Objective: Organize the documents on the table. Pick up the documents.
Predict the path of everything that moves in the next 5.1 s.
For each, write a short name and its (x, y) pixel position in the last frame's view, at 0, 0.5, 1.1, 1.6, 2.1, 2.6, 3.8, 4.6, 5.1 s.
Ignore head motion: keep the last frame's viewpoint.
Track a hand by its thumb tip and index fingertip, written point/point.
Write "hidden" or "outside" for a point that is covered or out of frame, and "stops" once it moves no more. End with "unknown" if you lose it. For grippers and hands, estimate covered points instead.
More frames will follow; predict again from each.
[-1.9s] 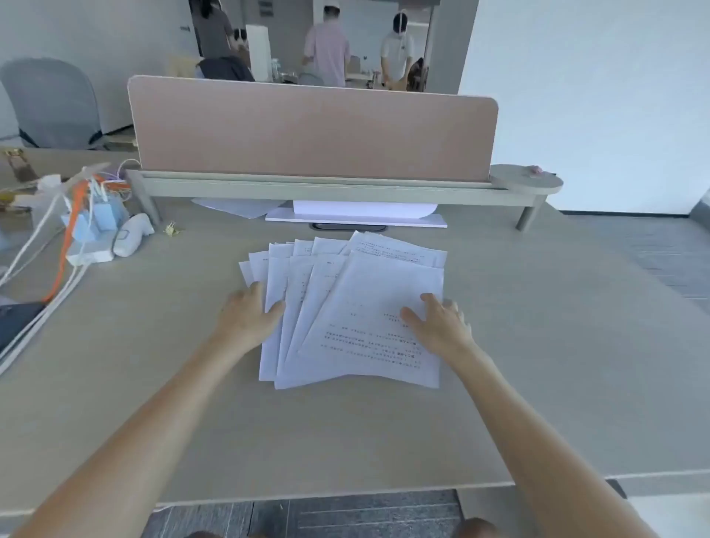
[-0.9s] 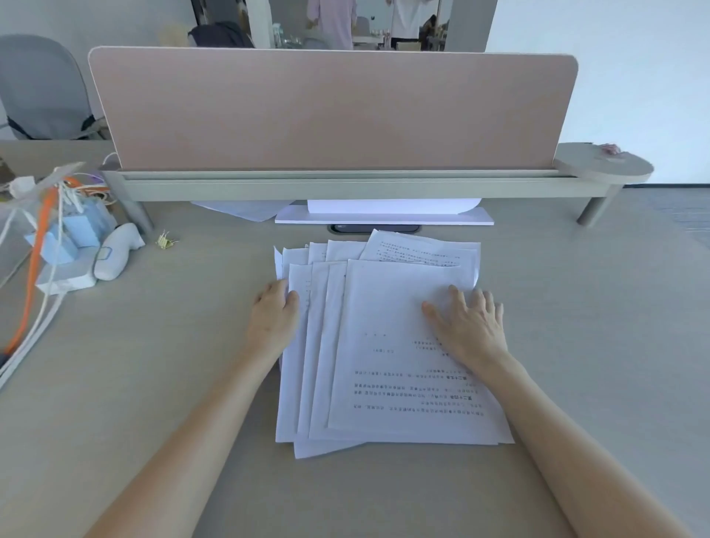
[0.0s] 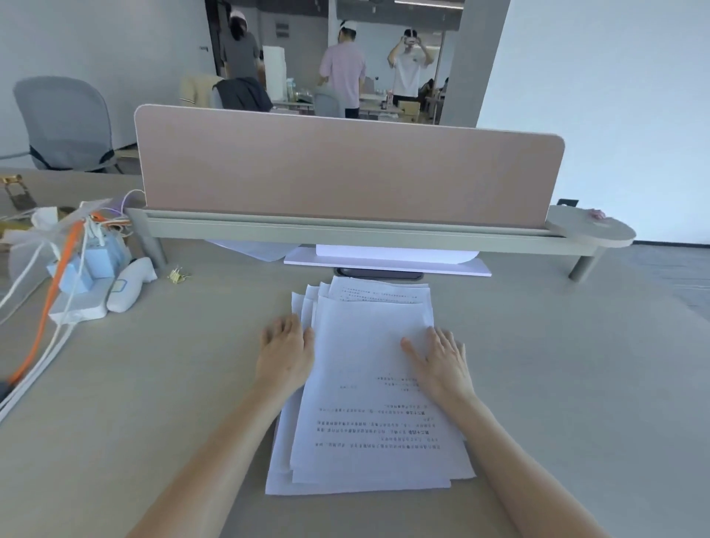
stack of printed white documents: (367, 383) (359, 387) (359, 389) (357, 383) (387, 302) (392, 274) (400, 285) (393, 295) (395, 284)
left hand: (303, 330)/(301, 340) (300, 340)/(303, 346) (307, 336)/(302, 320) (321, 339)/(320, 332) (335, 267)/(341, 249) (349, 270)/(343, 255) (361, 279)/(357, 265) (359, 296)/(360, 284) (363, 301)/(360, 295)
right hand: (407, 339)/(421, 345) (406, 337)/(419, 356) (424, 352)/(429, 361) (419, 350)/(414, 335) (448, 298)/(442, 280) (459, 281)/(459, 267) (475, 238)/(541, 160) (469, 232)/(476, 182) (456, 278)/(449, 263)

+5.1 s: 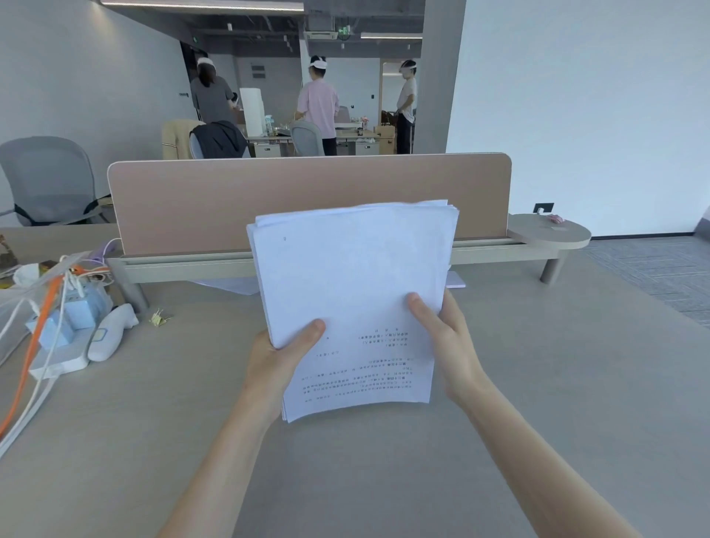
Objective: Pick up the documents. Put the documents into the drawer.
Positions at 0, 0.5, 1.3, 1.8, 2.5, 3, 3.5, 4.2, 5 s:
stack of printed white documents: (355, 307) (363, 312) (358, 329) (383, 391) outside outside outside outside outside
left hand: (325, 327)/(323, 321) (338, 343)/(330, 338) (327, 337)/(325, 338) (344, 392)/(350, 395) outside outside outside outside outside
right hand: (411, 296)/(405, 282) (418, 311)/(421, 289) (415, 349)/(413, 352) (446, 397)/(433, 396) outside outside outside outside outside

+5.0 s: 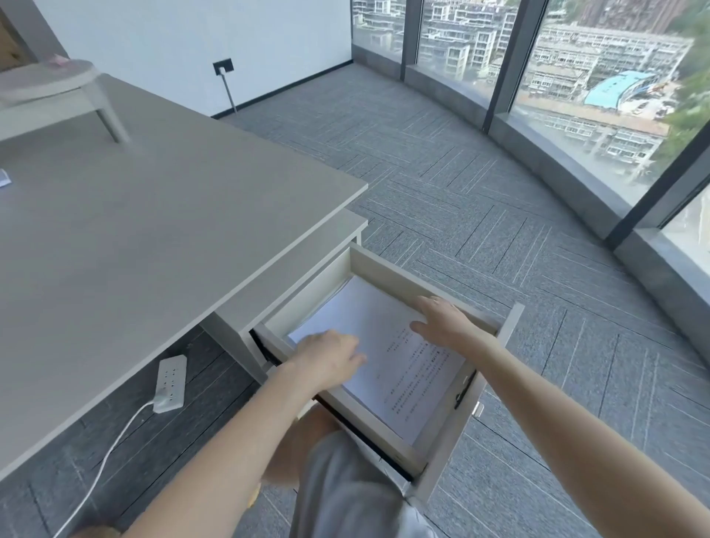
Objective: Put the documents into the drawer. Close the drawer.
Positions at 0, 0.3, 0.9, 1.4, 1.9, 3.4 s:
light grey cabinet drawer: (386, 364) (386, 364) (383, 359) (354, 340) (342, 326) (316, 286)
left hand: (360, 351)/(342, 358) (301, 271)/(302, 259) (277, 278)/(283, 227) (281, 268)/(288, 217) (281, 267)/(288, 218) (268, 267)/(286, 217)
right hand: (414, 323)/(420, 312) (445, 331)/(438, 308) (466, 380)/(506, 327) (415, 342)/(450, 301) (372, 343)/(407, 288) (299, 298)/(342, 252)

